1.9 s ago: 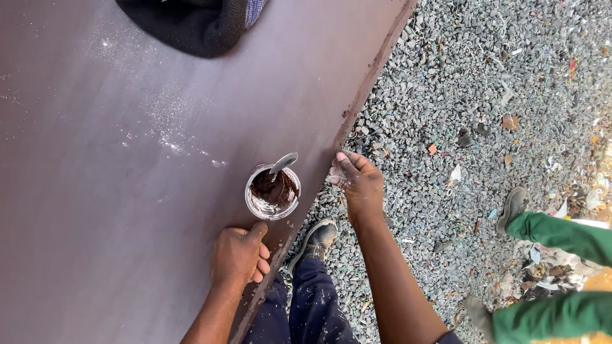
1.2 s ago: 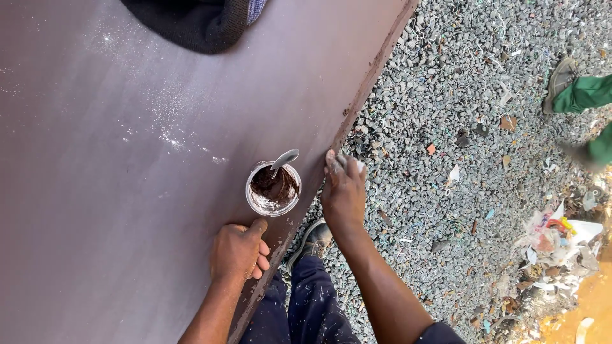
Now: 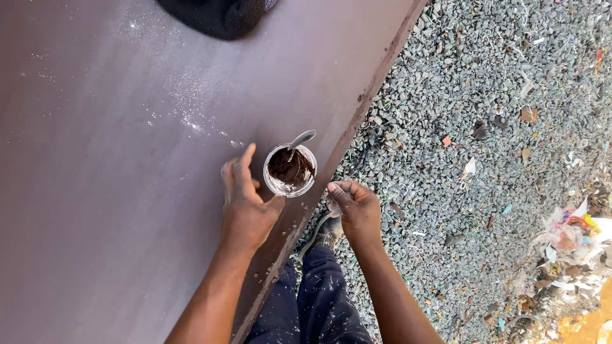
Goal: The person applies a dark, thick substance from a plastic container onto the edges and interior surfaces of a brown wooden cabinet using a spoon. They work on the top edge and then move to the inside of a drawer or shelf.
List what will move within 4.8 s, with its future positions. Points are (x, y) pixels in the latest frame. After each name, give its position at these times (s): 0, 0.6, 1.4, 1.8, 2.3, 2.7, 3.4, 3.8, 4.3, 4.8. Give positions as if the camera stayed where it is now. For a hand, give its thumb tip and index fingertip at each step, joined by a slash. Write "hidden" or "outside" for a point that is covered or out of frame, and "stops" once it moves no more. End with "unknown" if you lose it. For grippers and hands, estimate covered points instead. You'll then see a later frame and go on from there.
clear plastic cup of dark paste with a metal spoon: (290, 170) (259, 207) (251, 304) (255, 277) (247, 267) (255, 265) outside outside outside outside
left hand: (275, 197)/(248, 148) (281, 224)/(252, 191) (279, 326)/(245, 294) (278, 293)/(249, 264) (275, 282)/(243, 257) (283, 284)/(249, 256) outside outside outside outside
right hand: (329, 187)/(330, 187) (315, 192)/(319, 180) (293, 258)/(292, 253) (325, 217)/(319, 195) (294, 291)/(278, 268) (315, 253)/(305, 219) outside outside outside outside

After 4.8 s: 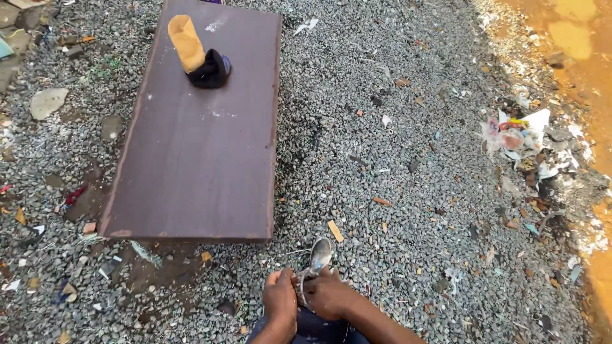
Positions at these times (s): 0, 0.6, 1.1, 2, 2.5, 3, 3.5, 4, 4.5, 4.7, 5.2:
clear plastic cup of dark paste with a metal spoon: (303, 288) (340, 319) outside outside outside outside outside outside (226, 313) (219, 299) (236, 257)
left hand: (287, 268)/(294, 276) (322, 306)/(321, 302) outside/(342, 342) outside outside outside/(410, 326) outside/(385, 324) outside/(329, 315) (238, 331)/(231, 295) (231, 320)/(218, 282) (243, 271)/(236, 247)
right hand: (307, 299)/(304, 298) (350, 341)/(334, 329) outside outside outside outside outside outside (235, 327)/(234, 328) (242, 333)/(250, 320) (262, 269)/(261, 265)

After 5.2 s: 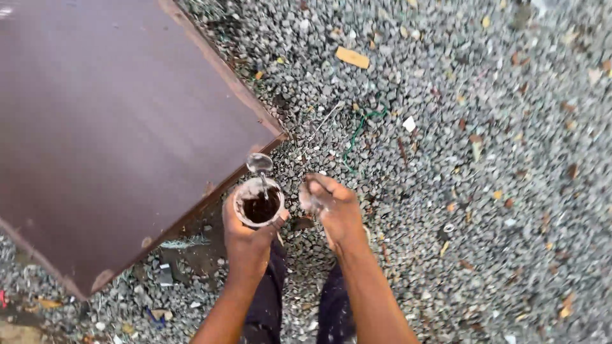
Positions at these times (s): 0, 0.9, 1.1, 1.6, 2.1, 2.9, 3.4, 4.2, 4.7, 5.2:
clear plastic cup of dark paste with a metal spoon: (259, 203) (225, 154) (223, 152) (245, 161) (238, 160) (291, 118) (333, 80) outside outside outside
left hand: (285, 213)/(246, 187) (249, 165)/(217, 140) (248, 162)/(214, 139) (271, 171)/(239, 148) (263, 170)/(229, 148) (316, 122)/(279, 106) (360, 72)/(315, 78) outside/(259, 2) outside outside/(342, 18)
right hand: (310, 184)/(304, 179) (274, 144)/(282, 140) (272, 142)/(264, 146) (288, 160)/(289, 159) (282, 142)/(279, 138) (315, 77)/(311, 86) (348, 21)/(343, 30) outside outside outside

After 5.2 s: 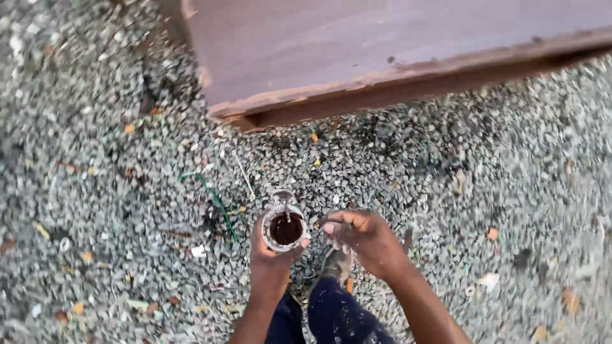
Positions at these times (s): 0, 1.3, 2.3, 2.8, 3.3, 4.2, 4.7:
clear plastic cup of dark paste with a metal spoon: (284, 228) (280, 183) (261, 178) (259, 177) (262, 172) (265, 169) (273, 163)
left hand: (307, 243)/(272, 214) (293, 172)/(271, 182) (273, 167)/(253, 178) (271, 165)/(251, 176) (274, 160)/(255, 172) (276, 159)/(259, 170) (285, 151)/(267, 162)
right hand: (327, 229)/(319, 230) (272, 124)/(269, 120) (262, 129)/(261, 123) (264, 135)/(265, 133) (269, 115)/(268, 113) (282, 118)/(281, 123) (323, 109)/(320, 110)

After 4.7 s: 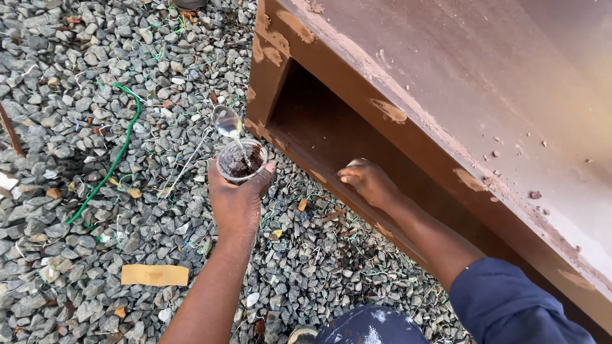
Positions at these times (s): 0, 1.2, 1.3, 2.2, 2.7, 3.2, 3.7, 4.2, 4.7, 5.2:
clear plastic cup of dark paste with a metal spoon: (242, 161) (255, 185) (275, 228) outside outside outside (421, 338) (415, 343) outside outside
left hand: (273, 162)/(235, 153) (290, 194)/(242, 181) (313, 245)/(265, 210) outside outside outside (458, 333)/(386, 325) (453, 332)/(383, 332) (466, 337)/(398, 332) (479, 342)/(407, 336)
right hand: (344, 179)/(339, 178) (379, 215)/(358, 207) (380, 226)/(363, 210) outside outside (415, 256)/(415, 261) (362, 183)/(348, 180) (370, 191)/(349, 188) (402, 221)/(379, 213) (411, 225)/(406, 221)

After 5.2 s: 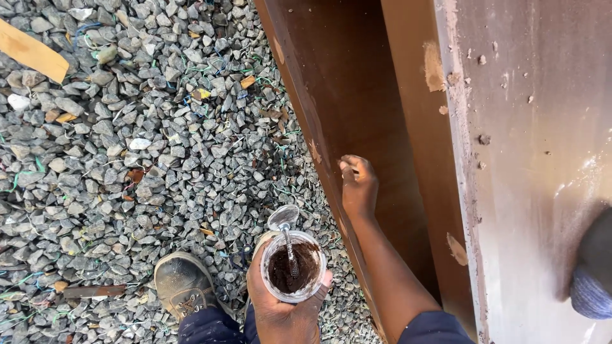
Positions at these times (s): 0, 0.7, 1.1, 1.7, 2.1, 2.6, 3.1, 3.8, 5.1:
clear plastic cup of dark paste with a metal spoon: (293, 267) (280, 259) (271, 258) (274, 272) (279, 281) (300, 292) (318, 328) outside outside
left hand: (333, 275)/(270, 243) (318, 268)/(256, 238) (311, 265)/(249, 237) (315, 280)/(252, 249) (318, 292)/(259, 258) (334, 304)/(280, 271) (351, 338)/(299, 308) outside outside
right hand: (344, 165)/(342, 160) (323, 121)/(321, 115) (307, 99)/(306, 92) (345, 174)/(331, 155) (351, 208)/(348, 201) (356, 203)/(345, 192) (359, 226)/(347, 208) (376, 264)/(372, 259) (387, 298)/(381, 290)

